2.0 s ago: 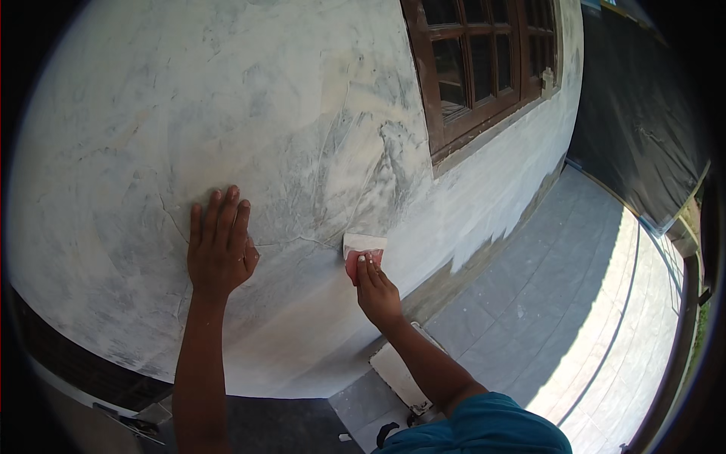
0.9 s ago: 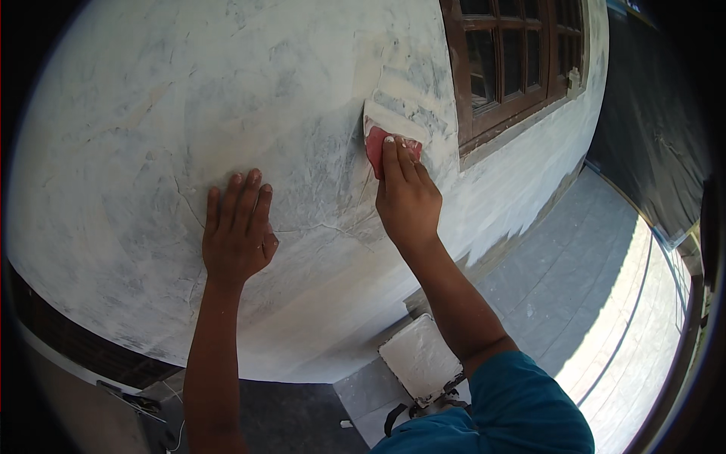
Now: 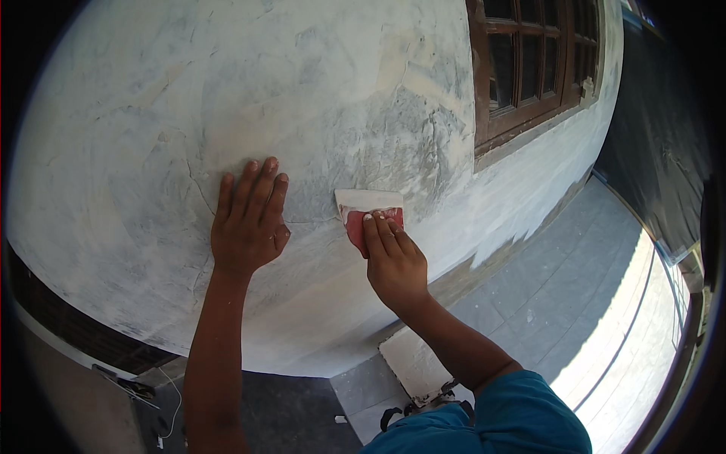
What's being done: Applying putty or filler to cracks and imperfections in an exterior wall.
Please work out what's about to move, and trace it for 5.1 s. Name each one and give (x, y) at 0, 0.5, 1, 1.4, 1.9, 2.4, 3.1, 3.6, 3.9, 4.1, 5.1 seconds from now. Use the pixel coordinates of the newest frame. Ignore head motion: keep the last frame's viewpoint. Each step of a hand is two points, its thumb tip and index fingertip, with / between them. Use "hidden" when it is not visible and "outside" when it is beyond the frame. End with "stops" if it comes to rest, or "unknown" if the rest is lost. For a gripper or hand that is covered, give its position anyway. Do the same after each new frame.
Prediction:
red putty scraper: (370, 216) (426, 128) (358, 252) (392, 161) (414, 110) (380, 234) (414, 225) (374, 275) (467, 175) (441, 187) (400, 307)
right hand: (377, 245)/(371, 218) (425, 164)/(431, 132) (374, 276)/(374, 249) (391, 196)/(397, 163) (422, 148)/(429, 113) (392, 261)/(391, 234) (419, 252)/(422, 228) (385, 291)/(384, 272) (467, 202)/(475, 177) (429, 214)/(439, 191) (406, 324)/(405, 308)

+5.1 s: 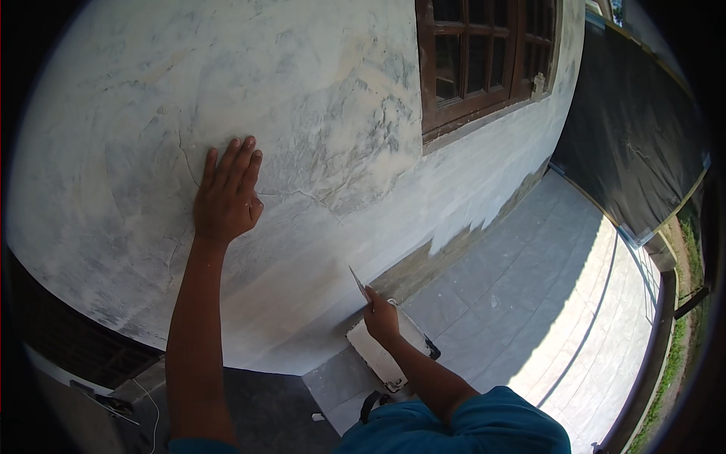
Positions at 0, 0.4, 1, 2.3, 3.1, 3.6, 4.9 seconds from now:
red putty scraper: (362, 287) (425, 349) (415, 349) (391, 365) (393, 360) stops
left hand: (243, 190)/(255, 153) (333, 350)/(320, 331) (367, 398)/(364, 398) (369, 378)/(374, 374) stops
right hand: (369, 303)/(367, 288) (431, 354)/(429, 350) (425, 347)/(422, 348) (395, 359)/(398, 358) stops

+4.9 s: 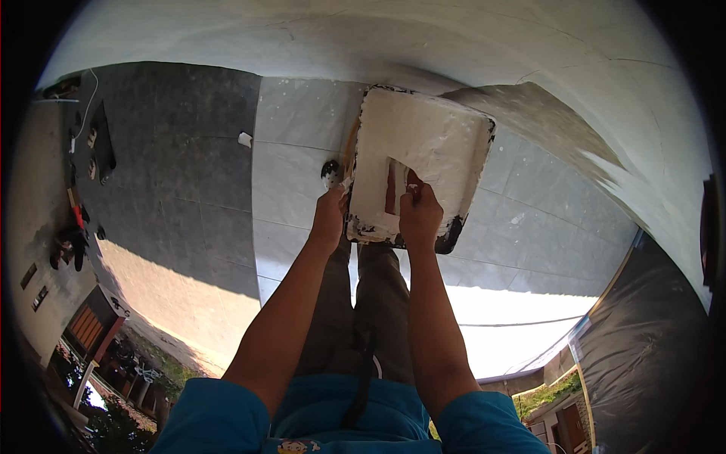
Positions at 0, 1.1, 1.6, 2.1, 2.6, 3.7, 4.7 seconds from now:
red putty scraper: (398, 186) (370, 189) (369, 188) (370, 182) (375, 185) (400, 170) (378, 185)
right hand: (410, 193)/(414, 191) (379, 196)/(386, 191) (377, 199)/(381, 192) (376, 191)/(381, 182) (380, 190)/(386, 185) (408, 172)/(413, 166) (385, 206)/(381, 191)

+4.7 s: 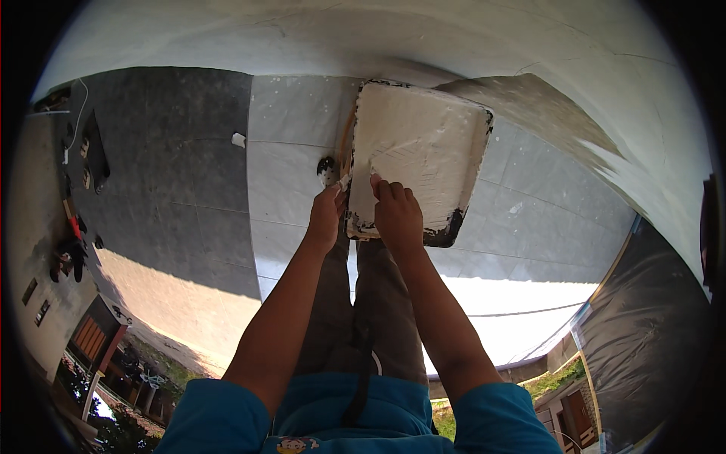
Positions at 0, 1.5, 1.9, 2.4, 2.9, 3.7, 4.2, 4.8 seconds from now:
red putty scraper: (375, 180) (407, 182) (389, 187) (380, 185) (387, 177) (375, 188) (378, 188) (392, 185)
right hand: (384, 202)/(379, 187) (420, 183)/(421, 180) (401, 187)/(404, 183) (390, 186)/(395, 181) (398, 178)/(399, 176) (384, 186)/(391, 184) (385, 185)/(391, 182) (402, 187)/(406, 186)

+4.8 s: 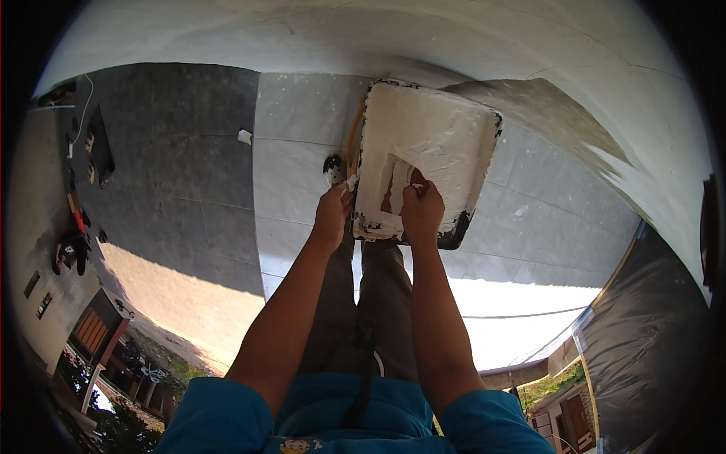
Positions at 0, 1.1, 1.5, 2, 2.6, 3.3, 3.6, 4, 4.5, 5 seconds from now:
red putty scraper: (399, 186) (394, 201) (402, 190) (406, 191) (415, 195) (423, 197) (446, 220) (544, 219) hidden hidden
left hand: (340, 185)/(348, 181) (340, 184)/(349, 181) (340, 184)/(351, 179) (341, 184)/(350, 181) (340, 185)/(349, 180) (323, 188)/(333, 180) (322, 193)/(335, 184) (332, 112)/(358, 89) unknown
right hand: (409, 188)/(413, 187) (407, 203)/(403, 199) (413, 202)/(414, 193) (415, 203)/(416, 192) (423, 202)/(420, 193) (442, 205)/(435, 193) (461, 223)/(459, 212) (556, 256)/(563, 239) unknown

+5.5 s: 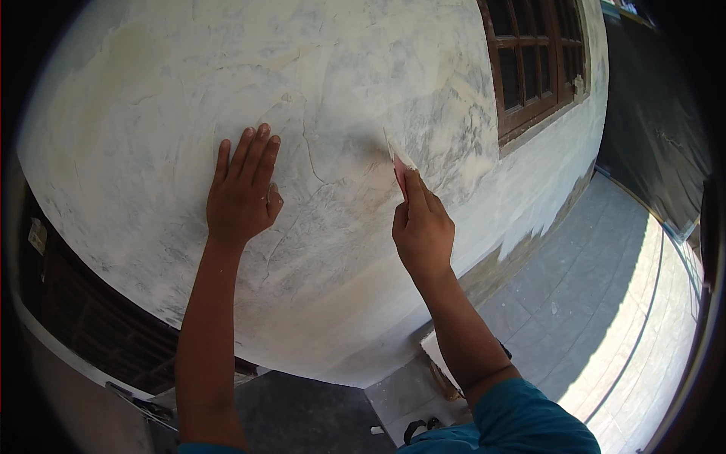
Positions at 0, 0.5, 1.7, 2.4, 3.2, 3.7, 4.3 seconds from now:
red putty scraper: (399, 165) (376, 211) (389, 174) (351, 243) (399, 234) (352, 275) (340, 276)
right hand: (400, 209)/(405, 177) (388, 240)/(387, 215) (382, 208)/(384, 180) (347, 267)/(349, 241) (406, 265)/(408, 239) (357, 293)/(356, 270) (352, 295)/(346, 270)

